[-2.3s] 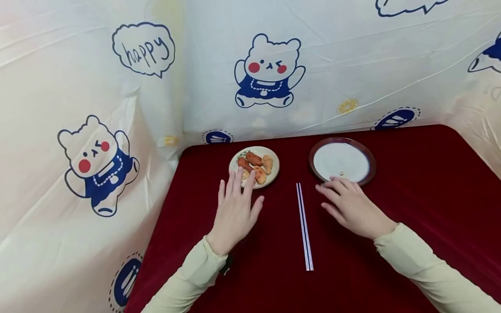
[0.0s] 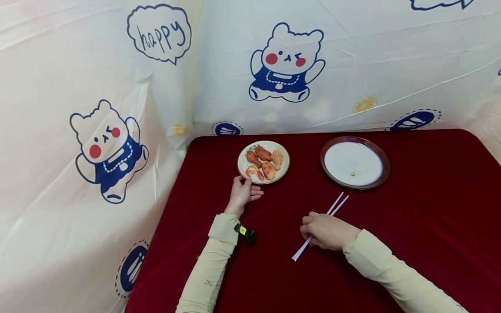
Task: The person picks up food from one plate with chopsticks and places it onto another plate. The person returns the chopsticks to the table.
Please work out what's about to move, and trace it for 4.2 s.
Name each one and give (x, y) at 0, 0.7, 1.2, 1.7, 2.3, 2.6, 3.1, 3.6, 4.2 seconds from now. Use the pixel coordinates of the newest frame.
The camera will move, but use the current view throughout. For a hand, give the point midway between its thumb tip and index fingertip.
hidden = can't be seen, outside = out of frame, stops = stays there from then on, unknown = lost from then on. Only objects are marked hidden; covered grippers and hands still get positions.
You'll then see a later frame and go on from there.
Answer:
pair of lavender chopsticks: (321, 226) (306, 220) (312, 198) (310, 193) (308, 192) (310, 192) (317, 192) (320, 198) (323, 199)
right hand: (305, 242) (291, 224) (300, 198) (301, 195) (299, 192) (300, 193) (304, 193) (301, 204) (300, 206)

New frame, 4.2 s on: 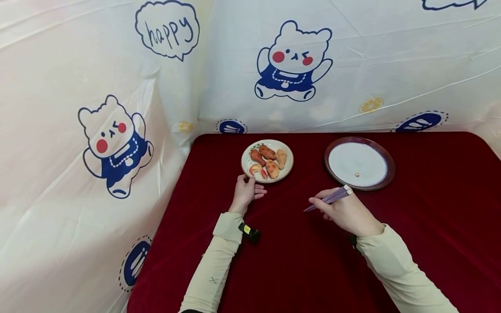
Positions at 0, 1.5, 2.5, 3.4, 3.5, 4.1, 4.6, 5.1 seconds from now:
pair of lavender chopsticks: (328, 199) (334, 189) (316, 176) (308, 169) (307, 170) (300, 170) stops
right hand: (305, 205) (309, 185) (296, 170) (295, 161) (294, 161) (286, 164) stops

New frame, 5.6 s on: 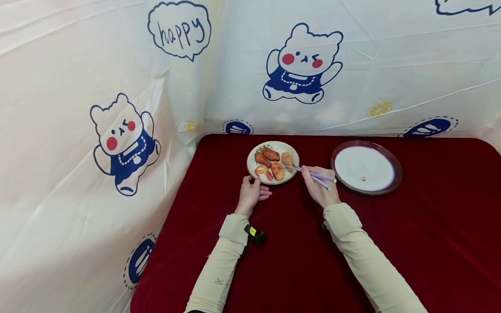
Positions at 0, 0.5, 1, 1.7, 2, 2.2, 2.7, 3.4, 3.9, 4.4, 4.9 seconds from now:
pair of lavender chopsticks: (308, 173) (308, 175) (309, 175) (313, 176) (317, 175) (322, 175) (345, 174) (377, 171) (384, 173) (380, 173) (377, 173)
pale golden chicken wing: (287, 160) (286, 161) (286, 161) (287, 160) (290, 157) (292, 154) (310, 145) (344, 140) (350, 145) (349, 155) (348, 156)
right hand: (294, 171) (294, 172) (295, 173) (299, 174) (302, 173) (306, 171) (326, 166) (360, 162) (366, 164) (362, 170) (360, 170)

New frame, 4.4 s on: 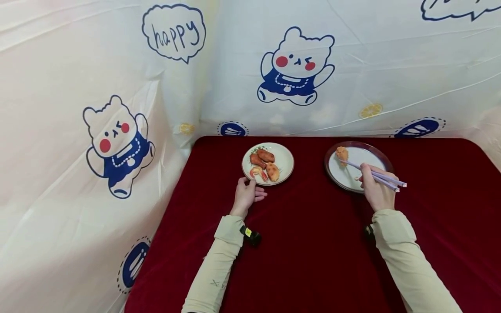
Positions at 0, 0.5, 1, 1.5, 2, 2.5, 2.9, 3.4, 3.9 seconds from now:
right hand: (355, 170) (353, 169) (352, 166) (350, 163) (350, 160) (350, 161) (351, 161) (353, 162) (356, 162)

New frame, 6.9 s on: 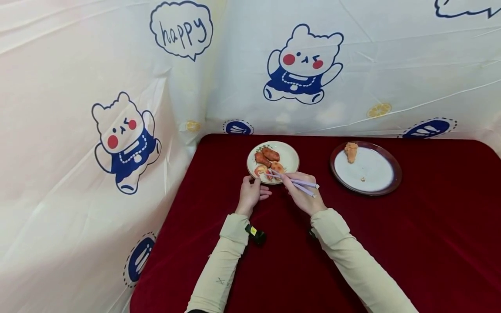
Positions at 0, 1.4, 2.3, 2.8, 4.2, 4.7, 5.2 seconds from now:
pair of lavender chopsticks: (291, 181) (284, 178) (290, 181) (295, 182) (310, 181) (318, 181) (346, 178)
curled orange shrimp: (263, 170) (263, 170) (265, 172) (268, 169) (281, 166) (288, 163) (309, 153)
right hand: (274, 176) (268, 175) (272, 176) (277, 178) (293, 178) (301, 176) (327, 169)

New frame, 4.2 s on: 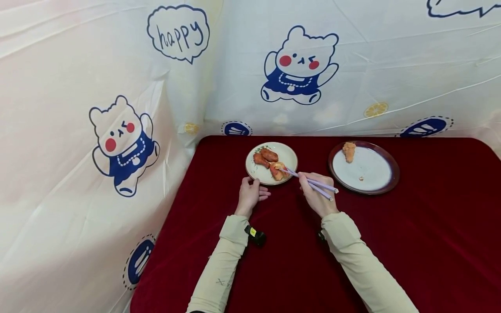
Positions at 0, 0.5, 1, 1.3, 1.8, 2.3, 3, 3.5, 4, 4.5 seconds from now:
pair of lavender chopsticks: (308, 181) (316, 181) (343, 177) (365, 178) (404, 178) (412, 179) (401, 176) (398, 169) stops
curled orange shrimp: (279, 167) (287, 163) (307, 153) (327, 151) (363, 149) (373, 153) (367, 159) (367, 155) stops
right hand: (291, 178) (299, 176) (324, 169) (345, 168) (384, 165) (393, 168) (383, 169) (383, 164) stops

